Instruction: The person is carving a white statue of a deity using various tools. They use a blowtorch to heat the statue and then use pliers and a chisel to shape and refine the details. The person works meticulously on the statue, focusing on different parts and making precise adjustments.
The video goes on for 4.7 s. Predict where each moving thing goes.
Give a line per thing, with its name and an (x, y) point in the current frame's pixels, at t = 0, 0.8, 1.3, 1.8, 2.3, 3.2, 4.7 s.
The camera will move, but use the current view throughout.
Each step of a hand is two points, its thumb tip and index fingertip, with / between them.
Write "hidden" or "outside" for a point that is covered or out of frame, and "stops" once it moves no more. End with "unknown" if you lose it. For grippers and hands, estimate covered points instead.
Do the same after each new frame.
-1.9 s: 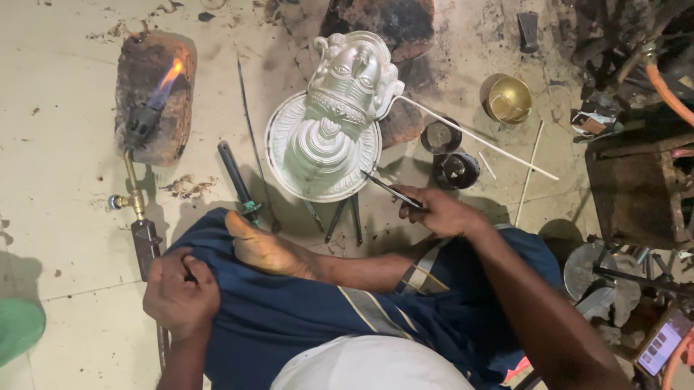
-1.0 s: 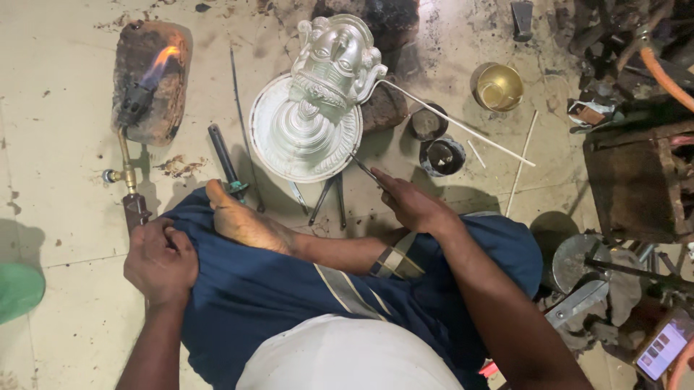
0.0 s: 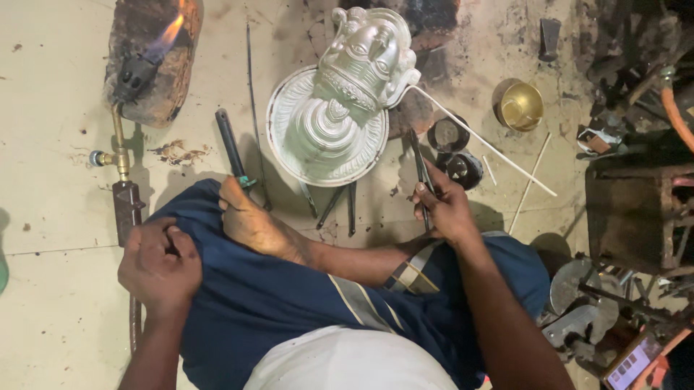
slim dark metal tongs: (421, 173) (414, 166) (437, 197) (447, 212) (449, 218) (437, 213) (430, 193)
left hand: (172, 229)/(175, 229) (172, 229)/(178, 232) (193, 267)/(195, 264) (206, 286)/(206, 282) (208, 285)/(208, 284) (202, 282)/(203, 280) (200, 257)/(201, 258)
right hand: (418, 189)/(420, 161) (409, 180)/(410, 157) (434, 212)/(433, 188) (452, 241)/(446, 207) (450, 238)/(447, 211) (440, 235)/(439, 209) (432, 214)/(428, 189)

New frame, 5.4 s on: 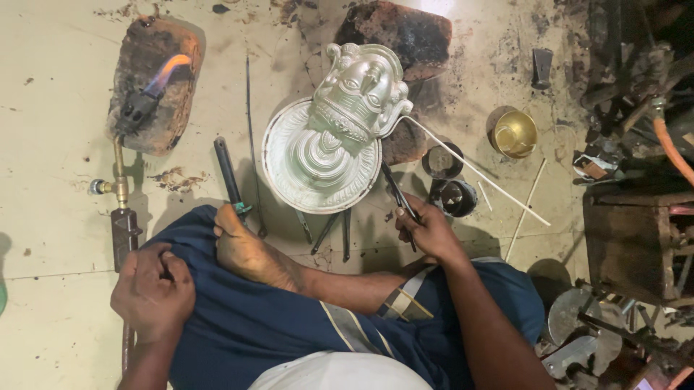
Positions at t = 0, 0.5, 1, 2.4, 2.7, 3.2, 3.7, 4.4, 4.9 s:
slim dark metal tongs: (399, 197) (403, 205) (405, 213) (387, 207) (385, 203) (383, 198) (385, 201) (394, 213) (396, 218)
left hand: (165, 253)/(169, 252) (167, 265)/(168, 263) (166, 273)/(166, 268) (148, 263)/(152, 261) (143, 252)/(148, 250) (139, 242)/(144, 240) (139, 245)/(144, 242) (162, 269)/(163, 264) (161, 278)/(163, 272)
right hand: (397, 212)/(395, 196) (402, 222)/(397, 212) (404, 233)/(399, 221) (392, 228)/(390, 206) (383, 218)/(385, 204) (379, 210)/(383, 201) (383, 214)/(386, 201) (405, 242)/(394, 215) (403, 240)/(396, 223)

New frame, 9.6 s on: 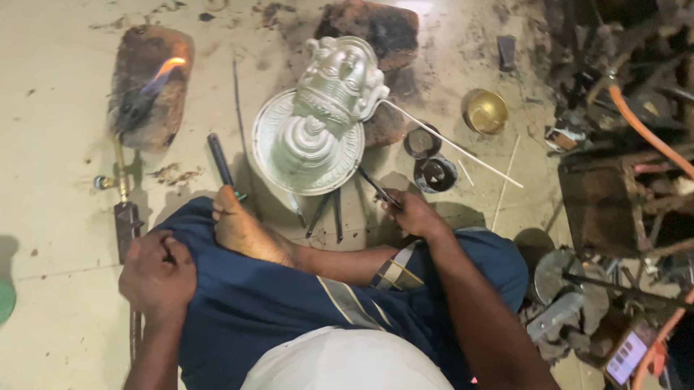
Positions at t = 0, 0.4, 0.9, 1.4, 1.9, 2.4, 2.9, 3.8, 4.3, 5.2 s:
slim dark metal tongs: (378, 190) (378, 187) (377, 183) (376, 178) (379, 180) (378, 181) (386, 188) (391, 189) (383, 185) (354, 184)
left hand: (168, 239)/(170, 239) (167, 237)/(168, 235) (166, 230)/(169, 229) (169, 225)/(170, 225) (170, 227)/(173, 227) (169, 230)/(170, 228) (175, 239)/(169, 233) (365, 243)/(356, 225) (393, 199)/(382, 201) (370, 198)/(369, 205)
right hand: (382, 206)/(380, 198) (388, 205)/(379, 194) (382, 199)/(375, 186) (377, 191)/(375, 182) (379, 194)/(377, 185) (383, 200)/(379, 185) (389, 204)/(385, 193) (396, 204)/(392, 181) (396, 205)/(384, 175) (347, 203)/(354, 187)

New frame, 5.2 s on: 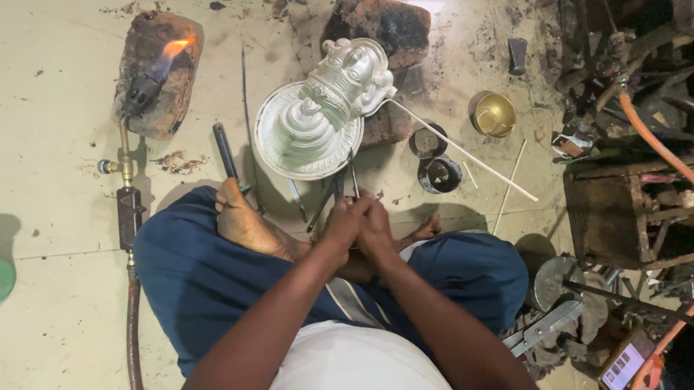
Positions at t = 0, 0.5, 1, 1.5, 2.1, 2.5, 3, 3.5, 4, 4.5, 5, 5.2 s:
silver-white deity head statue: (323, 107) (350, 78) (348, 92) (348, 93) (347, 92) (321, 90) (325, 81) (346, 75) (343, 70) (349, 78) (357, 79) (357, 77)
slim dark metal tongs: (354, 182) (368, 168) (361, 169) (365, 173) (364, 174) (343, 172) (341, 166) (372, 156) (372, 133) (385, 134) (389, 145) (380, 151)
red-handled metal shears: (531, 334) (531, 334) (531, 334) (531, 334) (531, 334) (531, 334) (515, 341) (522, 344) (545, 355) outside (499, 254) (464, 205)
left hand: (369, 197)/(368, 204) (374, 188)/(373, 189) (368, 187)/(364, 191) (376, 192)/(373, 199) (369, 186)/(361, 187) (344, 208)/(355, 197) (350, 182)/(349, 198) (378, 181)/(373, 186) (374, 160)/(380, 166) (392, 164)/(399, 166) (400, 170)/(397, 176) (382, 173)/(381, 179)
right hand: (346, 200)/(353, 185) (353, 187)/(359, 174) (345, 186)/(350, 177) (345, 209)/(351, 190) (381, 243)/(383, 220) (450, 290)/(451, 271) (476, 362)/(491, 364) (474, 364)/(468, 374) (505, 371)/(502, 363) outside/(540, 382) (497, 308)/(490, 314) (467, 242)/(459, 248)

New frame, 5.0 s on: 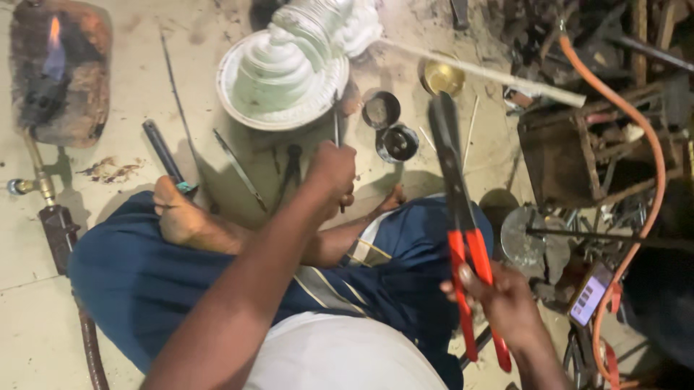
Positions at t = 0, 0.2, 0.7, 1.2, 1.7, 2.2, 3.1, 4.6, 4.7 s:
silver-white deity head statue: (297, 60) (291, 54) (276, 54) (274, 55) (275, 55) (273, 58) stops
slim dark metal tongs: (336, 124) (329, 131) (307, 139) (306, 138) (306, 141) (302, 141) (296, 144) stops
red-handled metal shears: (461, 217) (420, 173) (383, 169) (377, 162) (377, 163) (376, 164) (378, 167) stops
left hand: (351, 148)/(349, 154) (334, 154)/(335, 160) (308, 169)/(302, 160) (304, 166)/(302, 163) (307, 167)/(302, 165) (302, 167)/(304, 165) (294, 168)/(298, 169) stops
right hand: (465, 269)/(460, 277) (427, 210)/(421, 218) (385, 200)/(382, 210) (374, 194)/(375, 200) (375, 195)/(375, 203) (374, 197)/(375, 206) (378, 206)/(375, 204) (385, 207)/(380, 207) (385, 207)/(380, 207)

